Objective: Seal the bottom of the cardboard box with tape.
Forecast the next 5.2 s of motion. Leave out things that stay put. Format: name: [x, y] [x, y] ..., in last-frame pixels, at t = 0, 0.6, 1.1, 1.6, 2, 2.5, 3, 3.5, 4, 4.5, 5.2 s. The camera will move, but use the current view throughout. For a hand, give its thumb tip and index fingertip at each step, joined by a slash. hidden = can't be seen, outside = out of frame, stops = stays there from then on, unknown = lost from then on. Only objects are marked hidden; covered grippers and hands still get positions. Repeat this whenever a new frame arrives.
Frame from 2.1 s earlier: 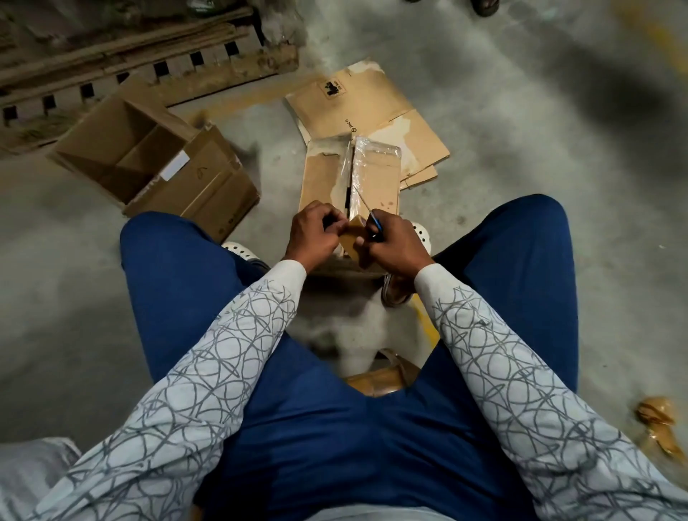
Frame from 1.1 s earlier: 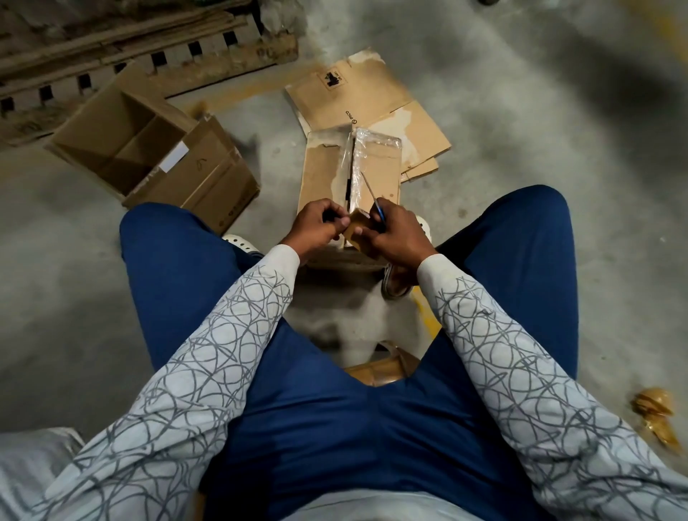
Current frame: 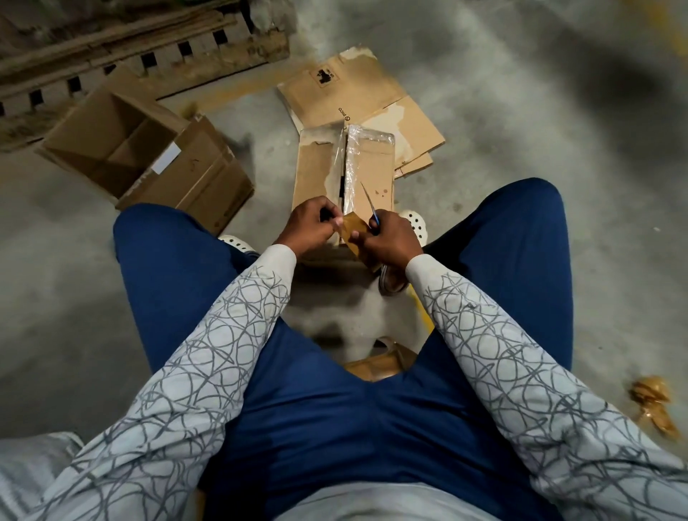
brown tape roll: [354, 233] [337, 230] [343, 206] [349, 155] [342, 154] [344, 151] [342, 155] [343, 152] [336, 196] [336, 290] [336, 297]
blue utility knife: [373, 212] [361, 218] [368, 203] [371, 160] [364, 154] [366, 146] [364, 144] [364, 148] [357, 190] [357, 279] [357, 290]
left hand: [342, 222]/[339, 218] [337, 206]/[327, 180] [347, 185]/[347, 168] [357, 137]/[355, 128] [350, 141]/[347, 136] [351, 129]/[348, 126] [346, 136]/[351, 128] [351, 135]/[348, 133] [352, 133]/[348, 132] [356, 130]/[353, 130] [345, 200]/[330, 180]
right hand: [352, 232]/[372, 233] [326, 236]/[346, 230] [336, 214]/[359, 218] [344, 164]/[360, 166] [343, 154]/[353, 164] [345, 146]/[354, 157] [344, 145]/[353, 155] [345, 142]/[351, 157] [334, 182]/[345, 199] [339, 268]/[342, 288] [340, 275]/[341, 294]

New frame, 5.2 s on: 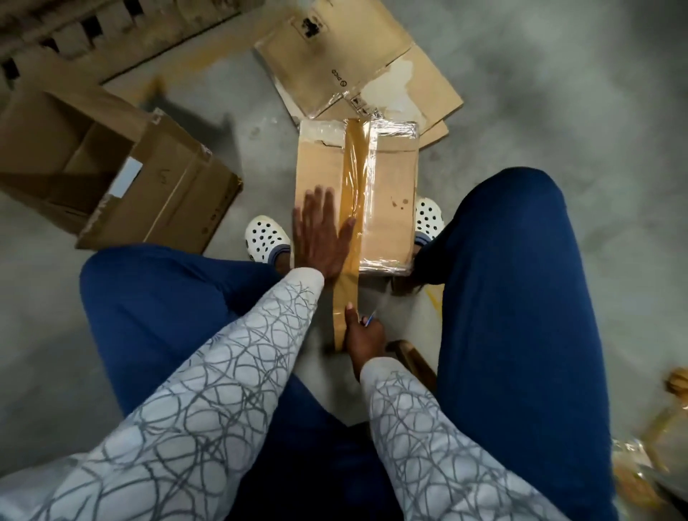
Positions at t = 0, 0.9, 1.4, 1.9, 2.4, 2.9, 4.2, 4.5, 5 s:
closed cardboard box: [356, 197] [356, 197] [356, 197] [356, 197] [356, 197] [356, 197] [350, 213] [348, 192] [345, 210]
brown tape roll: [345, 328] [346, 340] [336, 349] [330, 341] [332, 316] [349, 321] [348, 101] [281, 102] [243, 215]
blue utility knife: [369, 318] [384, 282] [318, 265] [344, 275] [372, 286] [382, 287] [409, 275] [465, 202] [431, 133]
left hand: [349, 216]/[327, 188] [342, 312]/[327, 304] [327, 321]/[331, 320] [330, 314]/[322, 317] [327, 289]/[311, 285] [331, 298]/[326, 293] [344, 111]/[343, 107] [277, 108]/[276, 113] [273, 209]/[260, 214]
right hand: [348, 302]/[351, 321] [384, 289]/[383, 294] [340, 303]/[337, 280] [373, 292]/[380, 309] [338, 321]/[354, 285] [365, 328]/[374, 295] [368, 246]/[383, 267] [420, 193]/[455, 210] [387, 153]/[419, 148]

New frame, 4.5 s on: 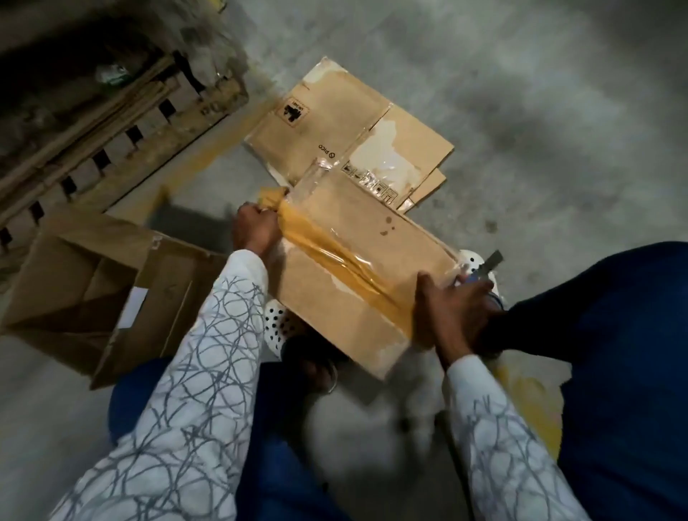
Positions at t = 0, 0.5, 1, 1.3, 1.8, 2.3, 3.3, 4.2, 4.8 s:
closed cardboard box: [353, 271] [353, 286] [350, 284] [353, 291] [347, 283] stops
brown tape roll: [269, 204] [250, 319] [250, 327] [233, 336] [276, 416] [276, 399] [266, 375] [301, 416] [310, 413]
blue utility knife: [479, 272] [424, 203] [424, 236] [381, 241] [320, 391] [303, 384] [291, 355] [329, 406] [334, 401]
left hand: [265, 212]/[266, 213] [278, 308]/[267, 311] [277, 312]/[260, 321] [237, 339]/[229, 340] [254, 395]/[250, 384] [243, 325]/[241, 317] [244, 254]/[233, 252] [257, 284]/[258, 257] [255, 295]/[239, 267]
right hand: [427, 272]/[470, 280] [384, 232]/[416, 218] [407, 252]/[422, 249] [357, 277]/[375, 259] [272, 439]/[300, 404] [263, 427]/[288, 401] [258, 381]/[285, 373] [301, 434]/[319, 423] [313, 430]/[328, 420]

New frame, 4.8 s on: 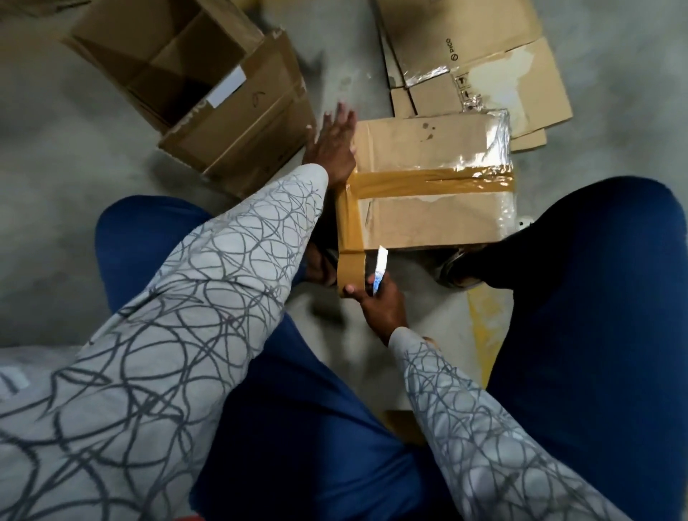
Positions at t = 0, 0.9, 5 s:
brown tape roll: [351, 273] [365, 297] hidden
blue utility knife: [378, 273] [356, 209] hidden
left hand: [350, 145]/[347, 108] [363, 286]/[364, 296] unknown
right hand: [347, 288]/[366, 285] [343, 263]/[371, 224] unknown

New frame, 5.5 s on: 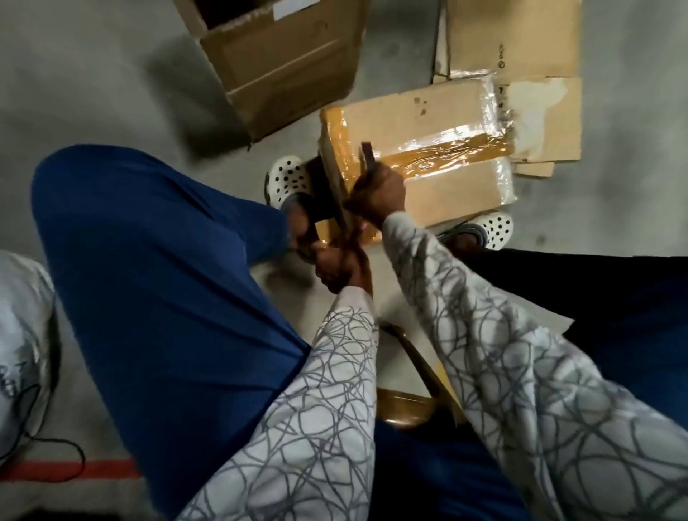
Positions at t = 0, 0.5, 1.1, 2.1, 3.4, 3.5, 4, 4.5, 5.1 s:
closed cardboard box: [419, 157] [403, 162] [419, 192] [410, 195] stops
brown tape roll: [335, 238] [337, 233] [339, 219] [498, 302] [507, 295] [506, 285] [507, 265] [504, 260] [526, 262]
blue utility knife: [369, 159] [554, 162] [513, 257] [554, 306] [563, 297] [566, 286] [558, 262] stops
left hand: [354, 218]/[329, 236] [377, 235]/[364, 240] [375, 238]/[333, 218] [509, 282]/[493, 267] [542, 151]/[536, 143] [538, 148]/[531, 139] [529, 143]/[520, 133] [527, 129]/[522, 120] [513, 113]/[509, 94]
right hand: [349, 191]/[364, 178] [497, 191]/[545, 164] [472, 262]/[493, 264] [495, 308]/[529, 312] [522, 286]/[541, 297] [527, 276]/[546, 289] [524, 252]/[540, 265] [521, 247]/[537, 260] [521, 244]/[537, 260]

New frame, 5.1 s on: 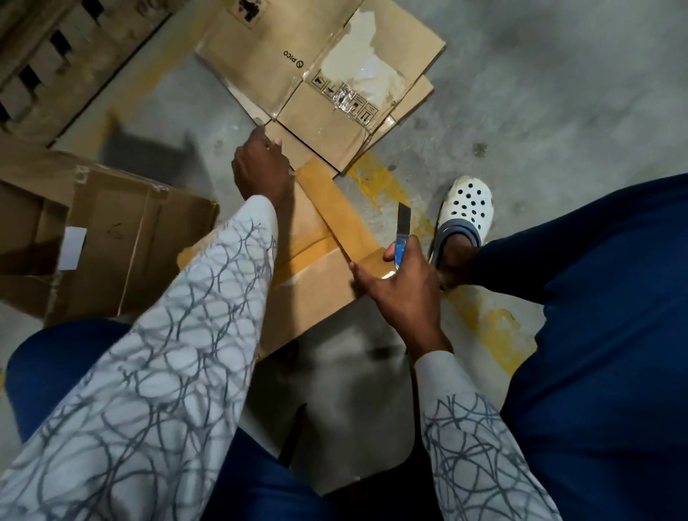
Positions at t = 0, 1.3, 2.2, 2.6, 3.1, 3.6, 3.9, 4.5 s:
brown tape roll: [376, 269] [407, 322] [410, 332] [410, 333] [411, 333] [412, 334] [414, 345] [396, 345]
blue utility knife: [401, 238] [430, 292] [431, 266] [399, 227] [362, 180] [327, 137] [340, 152] [390, 221]
left hand: [276, 142]/[264, 129] [309, 175]/[309, 149] [414, 331]/[427, 339] unknown
right hand: [353, 260]/[389, 255] [386, 305]/[418, 304] [409, 296]/[428, 284] unknown

